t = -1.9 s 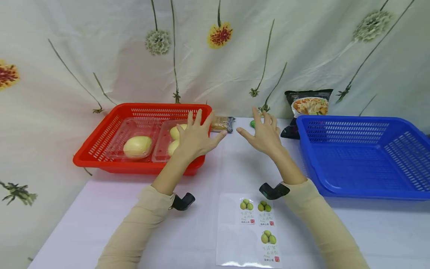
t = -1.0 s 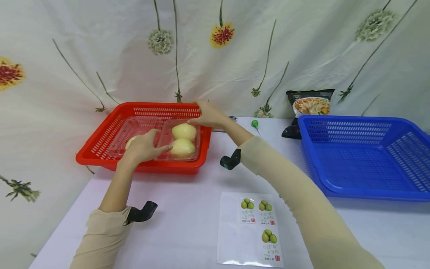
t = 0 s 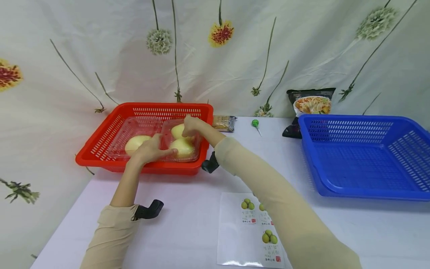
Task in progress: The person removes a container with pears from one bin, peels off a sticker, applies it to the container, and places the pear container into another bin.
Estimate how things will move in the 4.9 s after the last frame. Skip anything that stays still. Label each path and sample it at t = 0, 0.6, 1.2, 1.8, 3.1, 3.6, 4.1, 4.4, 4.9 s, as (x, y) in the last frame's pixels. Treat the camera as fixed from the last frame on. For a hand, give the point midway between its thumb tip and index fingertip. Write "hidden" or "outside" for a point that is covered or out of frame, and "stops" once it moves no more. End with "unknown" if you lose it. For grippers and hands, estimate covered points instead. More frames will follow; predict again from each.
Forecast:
clear container with two pears: (181, 140) (175, 133) (192, 114) (226, 113) (254, 150) stops
left hand: (162, 144) (155, 137) (169, 113) (201, 112) (229, 149) (228, 152) (230, 163) stops
right hand: (177, 127) (175, 121) (199, 97) (232, 97) (257, 139) (256, 142) (265, 168) (260, 190) (256, 205)

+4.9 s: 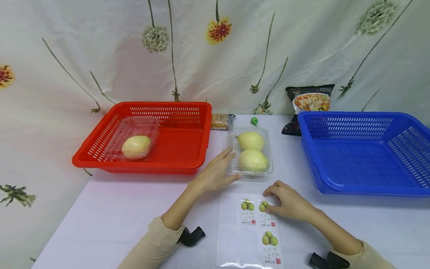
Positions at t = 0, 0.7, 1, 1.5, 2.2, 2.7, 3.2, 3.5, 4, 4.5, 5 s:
pear label sticker: (267, 214) (267, 215) (267, 214) (267, 214) (269, 212) (271, 208) (266, 207) (265, 206) (270, 200) (272, 178) (261, 165)
glossy sticker backing sheet: (249, 231) (249, 231) (249, 231) (249, 231) (250, 228) (250, 222) (247, 220) stops
right hand: (255, 204) (255, 206) (255, 206) (254, 205) (257, 199) (259, 201) (258, 199) (258, 199) (261, 190) (259, 166) (251, 147)

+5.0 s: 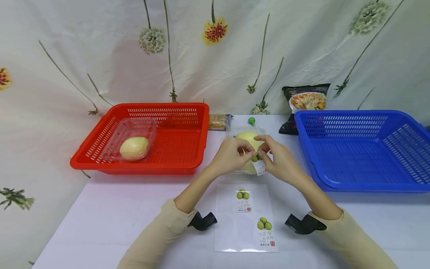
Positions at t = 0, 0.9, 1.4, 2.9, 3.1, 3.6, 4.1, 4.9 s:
clear container with two pears: (248, 148) (248, 148) (248, 148) (247, 152) (247, 151) (248, 152) (252, 152) (299, 121)
pear label sticker: (258, 164) (247, 142) (247, 144) (247, 144) (247, 144) (247, 145) (252, 144) (295, 110)
left hand: (246, 154) (227, 139) (228, 144) (221, 157) (221, 156) (221, 156) (224, 155) (261, 125)
right hand: (248, 146) (247, 137) (247, 140) (258, 133) (259, 133) (260, 137) (263, 147) (308, 111)

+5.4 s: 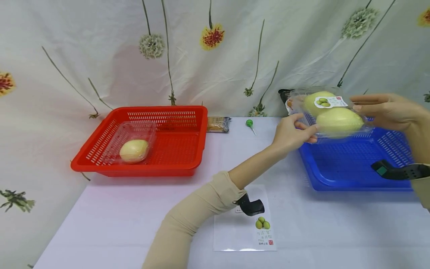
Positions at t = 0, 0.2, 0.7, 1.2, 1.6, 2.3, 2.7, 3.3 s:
clear container with two pears: (331, 114) (340, 117) (340, 129) (339, 141) (336, 148) (330, 149) stops
pear label sticker: (331, 102) (339, 107) (339, 119) (337, 130) (337, 136) (331, 144) stops
left hand: (302, 119) (315, 123) (317, 134) (326, 142) (330, 140) (331, 136) (293, 112) (201, 121)

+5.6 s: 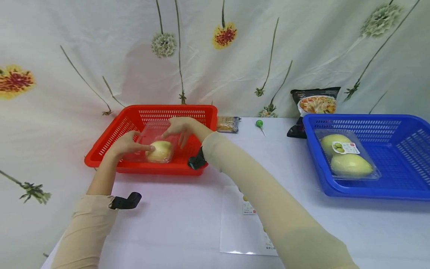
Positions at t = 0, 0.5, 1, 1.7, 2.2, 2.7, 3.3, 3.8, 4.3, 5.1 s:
clear container with one pear: (157, 143) (159, 137) (167, 125) (203, 115) (238, 124) (256, 137) (255, 145) (255, 148) stops
left hand: (139, 141) (143, 136) (149, 119) (179, 100) (213, 111) (235, 129) (240, 144) (238, 148) (237, 174) (230, 200)
right hand: (156, 130) (158, 125) (167, 115) (207, 97) (243, 109) (260, 127) (261, 141) (260, 143) (259, 165) (242, 196)

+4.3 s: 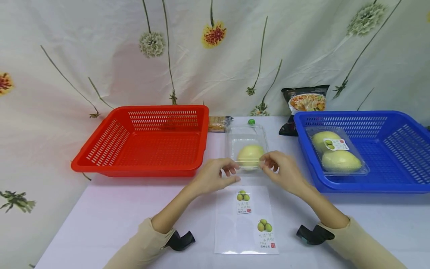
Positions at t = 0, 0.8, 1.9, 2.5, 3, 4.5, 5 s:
pear label sticker: (243, 203) (243, 202) (251, 185) (253, 144) (250, 138) (246, 142) (246, 141)
left hand: (230, 174) (223, 200) (238, 183) (234, 143) (231, 141) (222, 137) (221, 136)
right hand: (252, 164) (235, 197) (244, 175) (252, 143) (249, 133) (248, 140) (251, 137)

